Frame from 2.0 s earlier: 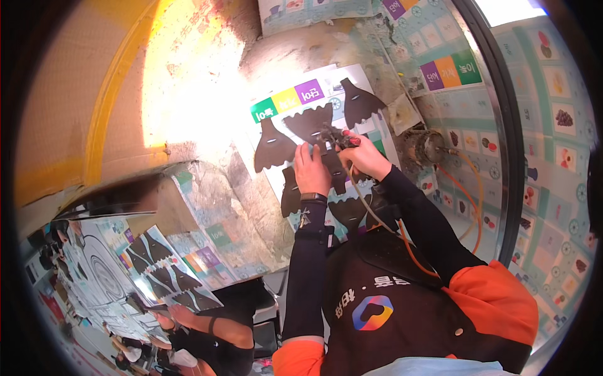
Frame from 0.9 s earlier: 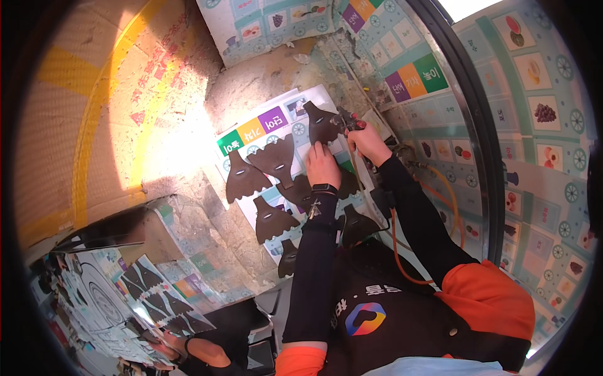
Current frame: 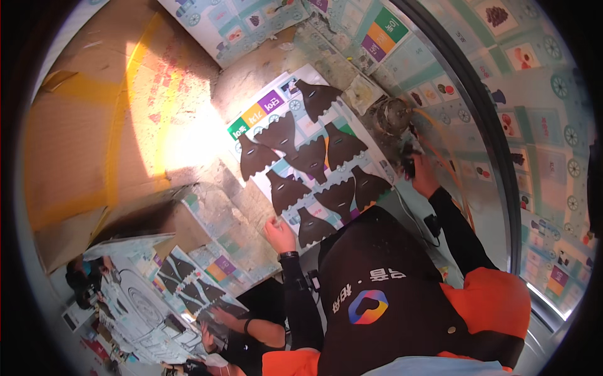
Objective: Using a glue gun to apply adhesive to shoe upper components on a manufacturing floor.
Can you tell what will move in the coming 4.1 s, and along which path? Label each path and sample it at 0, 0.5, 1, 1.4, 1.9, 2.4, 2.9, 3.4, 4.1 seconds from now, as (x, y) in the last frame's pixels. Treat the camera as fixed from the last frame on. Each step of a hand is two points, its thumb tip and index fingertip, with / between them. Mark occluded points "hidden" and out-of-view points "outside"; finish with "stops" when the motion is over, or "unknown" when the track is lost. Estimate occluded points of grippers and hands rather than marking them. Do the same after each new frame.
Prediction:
glue spray gun with red knob: (408, 160) (397, 152) hidden hidden hidden hidden hidden hidden hidden
printed sheet with dark shoe uppers: (311, 160) (311, 166) (311, 168) (312, 171) (311, 180) (311, 160) (315, 174) (289, 231) (247, 280)
left hand: (282, 224)/(275, 217) (301, 245)/(291, 243) (322, 299)/(322, 301) (331, 294)/(328, 292) (336, 300)/(336, 300) (337, 296)/(337, 295) (327, 308)/(321, 306) (307, 370)/(301, 368) (332, 337)/(334, 334)
right hand: (413, 174)/(412, 156) (378, 192)/(378, 192) (360, 198)/(358, 201) (366, 191)/(364, 191) (366, 186)/(359, 185) (374, 169)/(373, 170) (384, 175)/(384, 175) (391, 195)/(382, 187) (393, 208)/(381, 195)

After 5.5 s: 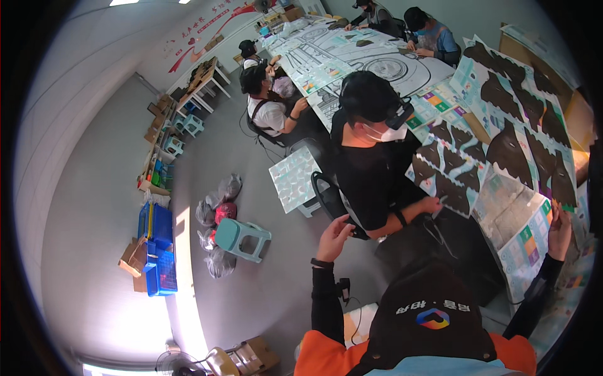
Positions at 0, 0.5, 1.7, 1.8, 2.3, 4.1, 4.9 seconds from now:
printed sheet with dark shoe uppers: (520, 122) (530, 129) (524, 121) (508, 108) (468, 87) hidden (443, 90)
left hand: (350, 226)/(348, 216) (368, 240)/(363, 216) (261, 223)/(305, 179) (265, 213)/(295, 179) (328, 218)/(333, 198) (341, 199)/(323, 188) (375, 311)/(377, 313)
right hand: (564, 210)/(561, 204) (558, 214)/(558, 206) (559, 189)/(558, 180) (544, 172)/(543, 165) (507, 126)/(505, 123) (438, 336)/(438, 328) (471, 291)/(473, 290)

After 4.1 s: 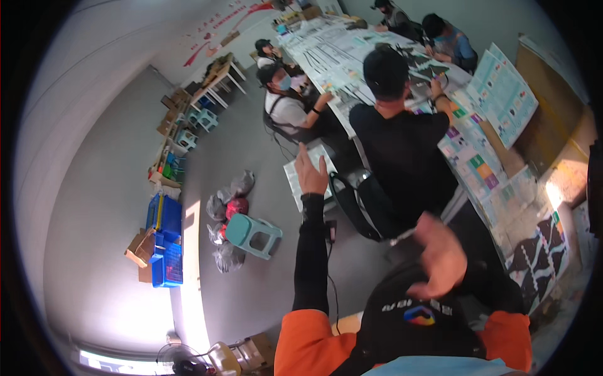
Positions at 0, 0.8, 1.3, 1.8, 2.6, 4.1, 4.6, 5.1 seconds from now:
left hand: (320, 159)/(301, 145) (362, 298)/(364, 301) (366, 290)/(366, 293) (380, 277)/(379, 280) (415, 249)/(410, 245) (396, 257)/(392, 255) (397, 257)/(393, 254) (403, 252)/(395, 240)
right hand: (411, 281)/(407, 262) (464, 273)/(466, 273) (468, 270)/(469, 270) (473, 280)/(474, 280) (489, 284)/(488, 286) (484, 271)/(484, 274) stops

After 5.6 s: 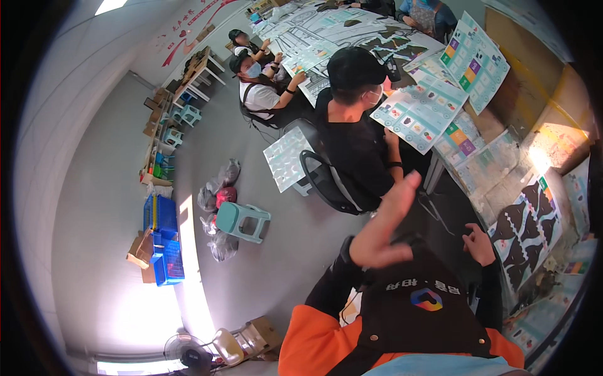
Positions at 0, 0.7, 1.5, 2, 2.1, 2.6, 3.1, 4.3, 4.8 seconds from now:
left hand: (411, 229)/(394, 169) (385, 214)/(401, 218) (519, 218)/(518, 214) (468, 204)/(464, 203) (411, 211)/(407, 212) (371, 236)/(367, 230) (369, 242)/(369, 235) (509, 279)/(522, 270) (509, 279)/(522, 270)
right hand: (465, 237)/(467, 228) (480, 249)/(471, 242) unknown

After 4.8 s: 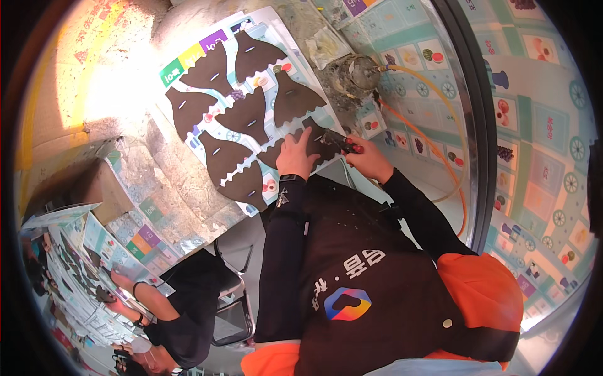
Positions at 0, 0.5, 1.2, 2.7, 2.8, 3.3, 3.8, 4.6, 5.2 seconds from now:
glue spray gun with red knob: (339, 143) (341, 148) (326, 162) (296, 188) (282, 197) (269, 196) (276, 194) (237, 149) (243, 147)
left hand: (316, 158)/(309, 129) (317, 157)/(310, 128) (288, 175)/(275, 150) (256, 201)/(241, 178) (255, 203)/(240, 179) (258, 201)/(243, 176) (258, 200)/(244, 175) (229, 167)/(214, 143) (229, 167)/(213, 142)
right hand: (349, 157)/(345, 150) (350, 161)/(344, 153) (338, 177)/(329, 169) (310, 201)/(298, 194) (297, 207)/(288, 201) (280, 207)/(277, 200) (285, 207)/(283, 199) (245, 166)/(241, 157) (248, 163)/(245, 154)

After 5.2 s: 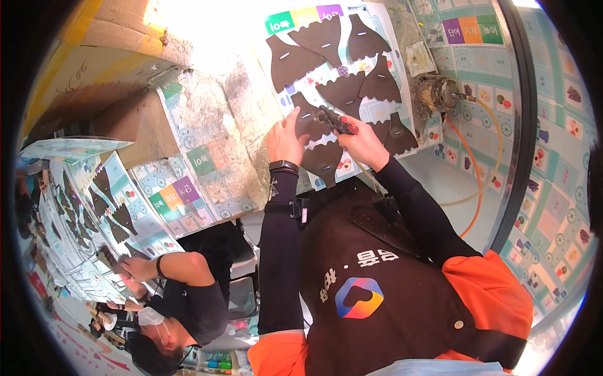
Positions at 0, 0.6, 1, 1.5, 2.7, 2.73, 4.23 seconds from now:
glue spray gun with red knob: (336, 122) (377, 113) (368, 117) (370, 117) (414, 91) (414, 91) (392, 33)
left hand: (304, 137)/(297, 108) (341, 119)/(330, 87) (339, 119)/(329, 88) (339, 118)/(330, 88) (379, 98)/(372, 85) (379, 98)/(372, 85) (357, 60)/(347, 45)
right hand: (340, 138)/(334, 129) (382, 130)/(374, 121) (374, 133)/(367, 126) (379, 133)/(371, 126) (414, 103)/(408, 92) (415, 102)/(409, 91) (396, 50)/(392, 51)

